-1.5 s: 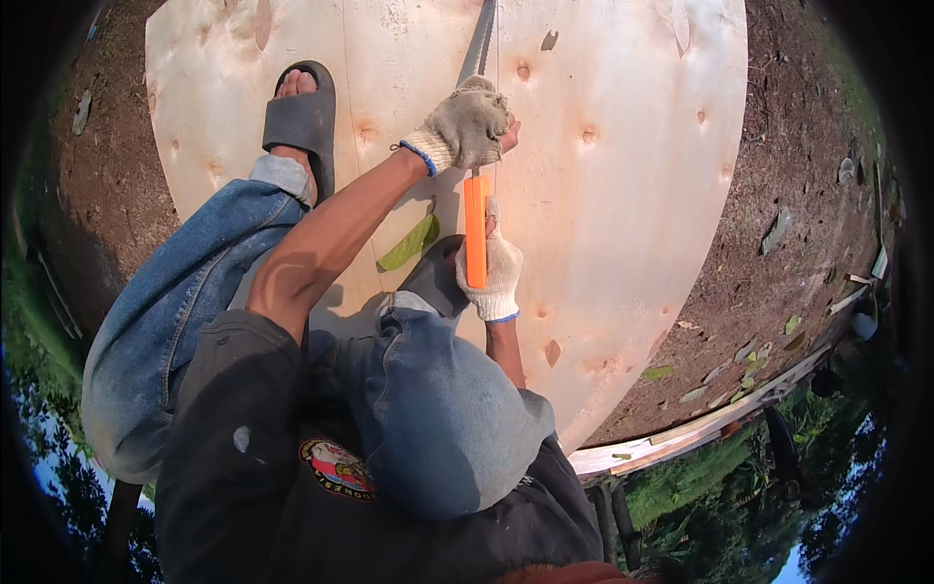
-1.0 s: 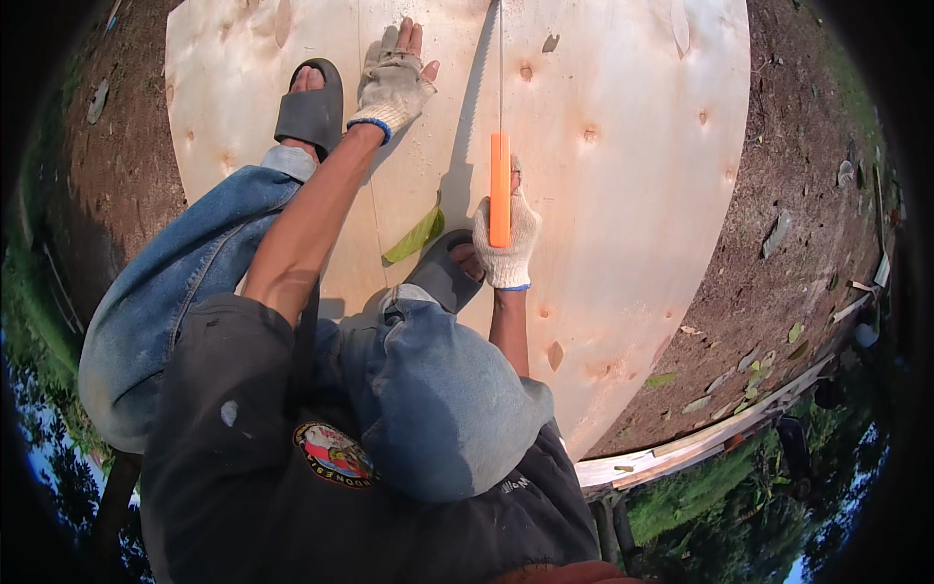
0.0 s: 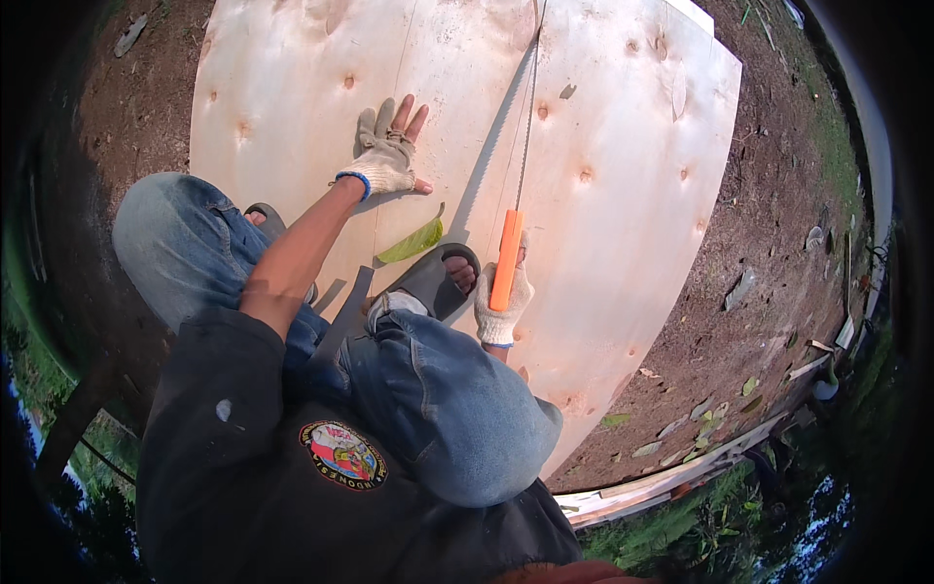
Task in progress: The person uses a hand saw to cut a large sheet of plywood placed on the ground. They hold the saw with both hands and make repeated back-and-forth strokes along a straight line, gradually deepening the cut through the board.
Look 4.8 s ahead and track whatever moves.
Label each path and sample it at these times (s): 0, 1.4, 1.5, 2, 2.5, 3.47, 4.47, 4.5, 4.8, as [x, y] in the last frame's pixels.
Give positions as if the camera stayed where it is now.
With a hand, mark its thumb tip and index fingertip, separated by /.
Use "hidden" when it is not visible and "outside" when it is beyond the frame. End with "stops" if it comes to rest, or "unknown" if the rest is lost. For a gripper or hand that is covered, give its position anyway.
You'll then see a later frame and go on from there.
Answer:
hand saw with orange handle: [512, 222] [507, 187] [515, 167] [495, 221] [499, 232] [511, 191] [500, 238] [505, 229] [496, 232]
right hand: [479, 267]/[519, 235] [484, 238]/[512, 208] [489, 226]/[514, 197] [480, 260]/[500, 235] [476, 275]/[508, 247] [490, 238]/[502, 230] [479, 261]/[506, 233] [477, 267]/[507, 237] [472, 269]/[503, 240]

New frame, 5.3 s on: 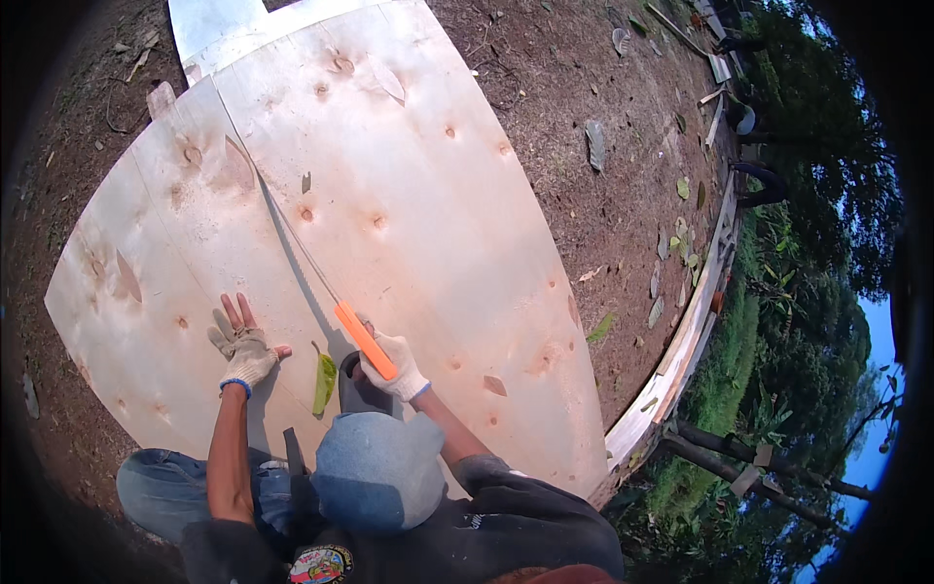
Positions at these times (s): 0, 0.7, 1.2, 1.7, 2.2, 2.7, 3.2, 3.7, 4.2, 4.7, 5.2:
hand saw with orange handle: [346, 314] [353, 332] [344, 312] [327, 279] [350, 311] [369, 344] [376, 333] [369, 336] stops
right hand: [363, 356]/[358, 326] [362, 360]/[360, 345] [368, 344]/[363, 320] [359, 325]/[362, 319] [374, 338]/[378, 334] [380, 352]/[387, 351] [399, 369]/[400, 349] [386, 388]/[407, 345] [405, 436]/[452, 401] [411, 440]/[459, 401] [417, 442]/[459, 402]

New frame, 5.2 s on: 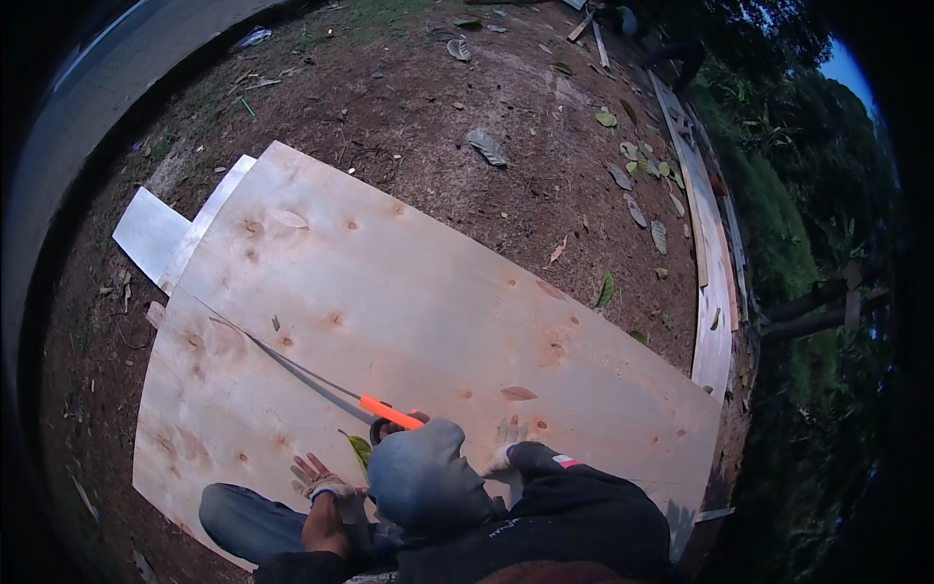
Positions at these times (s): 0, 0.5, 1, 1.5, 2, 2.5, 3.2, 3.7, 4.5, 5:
hand saw with orange handle: [368, 403] [368, 403] [368, 403] [368, 403] [368, 403] [368, 403] [368, 403] [357, 397] [340, 399] [371, 408]
left hand: [366, 487]/[304, 456] [347, 481]/[304, 454] [374, 500]/[307, 464] [371, 499]/[306, 464] [367, 482]/[307, 450] [353, 514]/[310, 508] [334, 564]/[326, 537] [336, 560]/[324, 543] [354, 524]/[313, 534] [367, 521]/[307, 534]
right hand: [485, 475]/[506, 421] [487, 475]/[505, 423] [489, 480]/[503, 430] [486, 475]/[497, 425] [484, 438]/[489, 387] unknown

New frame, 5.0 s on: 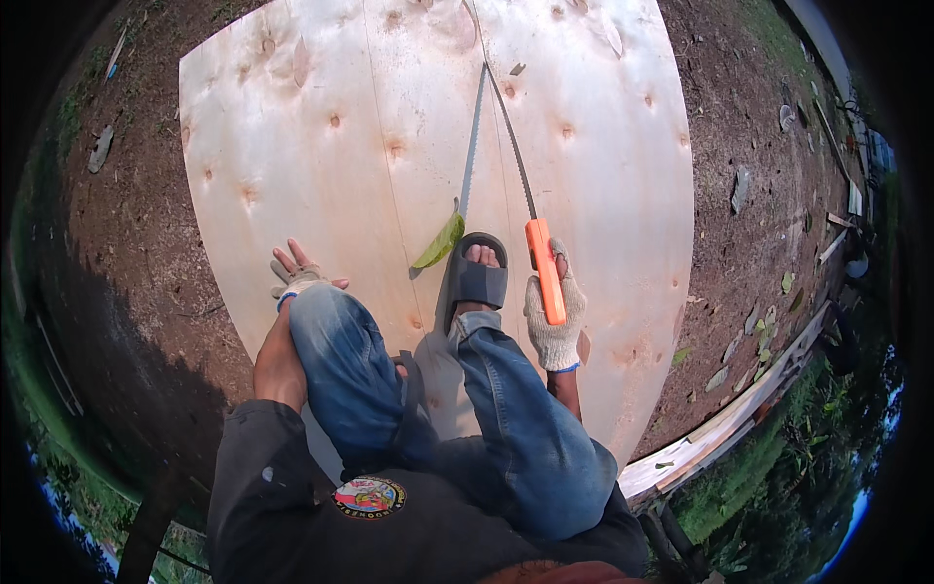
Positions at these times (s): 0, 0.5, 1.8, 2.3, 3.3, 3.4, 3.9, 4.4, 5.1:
hand saw with orange handle: [537, 229] [532, 187] [532, 194] [538, 221] [545, 199] [535, 203] [542, 204] [548, 235] [544, 219]
right hand: [534, 269]/[557, 233] [536, 247]/[554, 214] [539, 249]/[556, 213] [542, 261]/[558, 228] [544, 254]/[559, 221] [538, 256]/[554, 221] [547, 260]/[562, 226] [549, 281]/[566, 247] [546, 272]/[561, 239]

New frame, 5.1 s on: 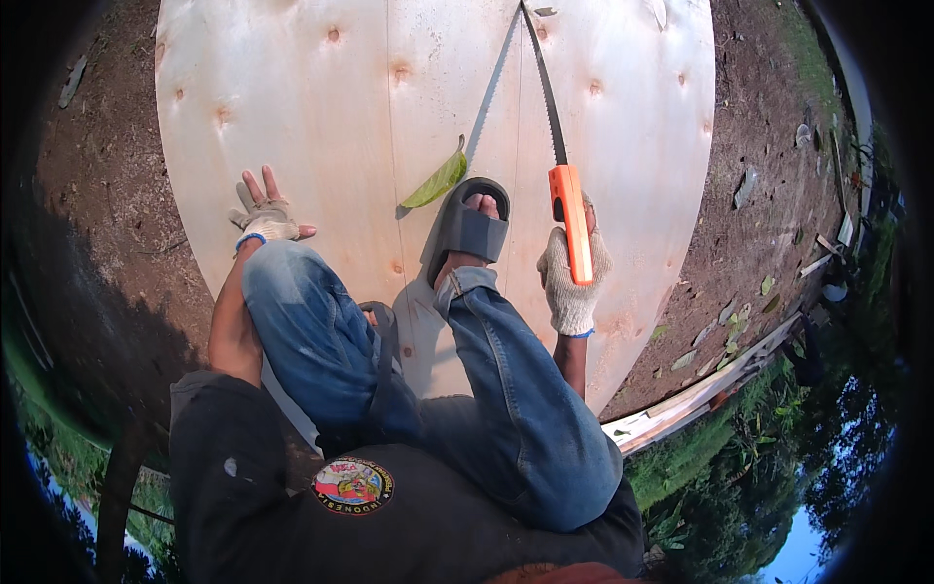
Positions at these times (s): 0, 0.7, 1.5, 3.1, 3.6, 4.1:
hand saw with orange handle: [563, 177] [569, 153] [570, 189] [576, 164] [538, 170] [536, 177]
left hand: [310, 232]/[262, 166] [307, 235]/[264, 166] [316, 226]/[272, 165] [245, 216]/[268, 187] [286, 202]/[245, 176] [239, 202]/[235, 162]
right hand: [555, 234]/[575, 201] [563, 218]/[580, 186] [568, 246]/[583, 209] [572, 219]/[586, 181] [529, 217]/[536, 201] [526, 215]/[534, 196]

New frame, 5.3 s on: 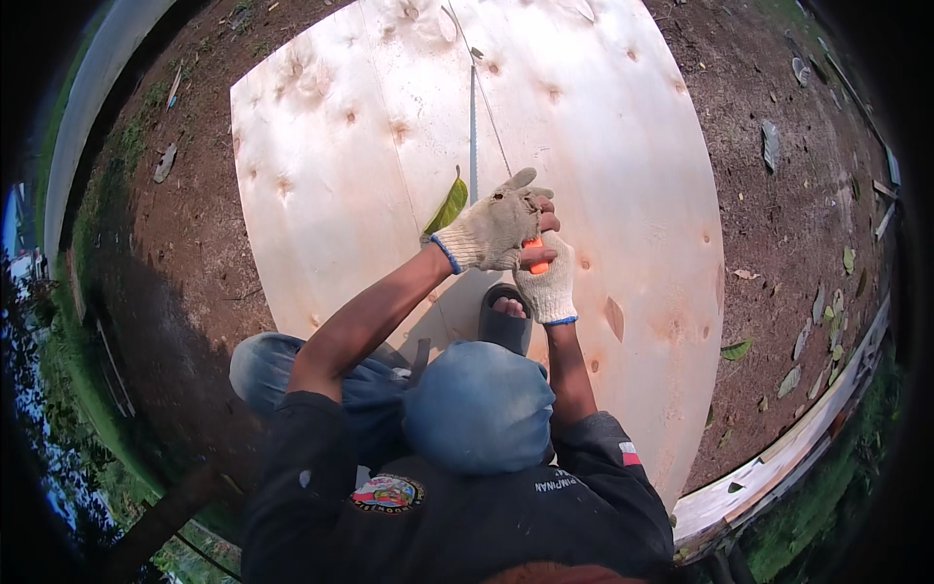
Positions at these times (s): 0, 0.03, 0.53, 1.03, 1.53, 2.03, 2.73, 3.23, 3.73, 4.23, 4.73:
hand saw with orange handle: [531, 245] [531, 238] [510, 210] [522, 188] [532, 217] [509, 180] [530, 181] [544, 211] [550, 200] [541, 188] [562, 234]
left hand: [553, 237]/[545, 214] [557, 239]/[544, 222] [528, 176]/[521, 193] [539, 149]/[530, 165] [552, 179]/[540, 195] [531, 142]/[522, 164] [545, 158]/[536, 159] [560, 179]/[552, 185] [564, 178]/[557, 181] [554, 168]/[543, 176] [577, 193]/[561, 194]
right hand: [516, 226]/[518, 214] [516, 234]/[518, 222] [501, 219]/[507, 201] [507, 190]/[513, 175] [515, 222]/[525, 199] [494, 186]/[511, 174] [512, 191]/[519, 177] [526, 211]/[533, 196] [528, 207]/[536, 196] [519, 201]/[525, 187] [537, 217]/[544, 214]

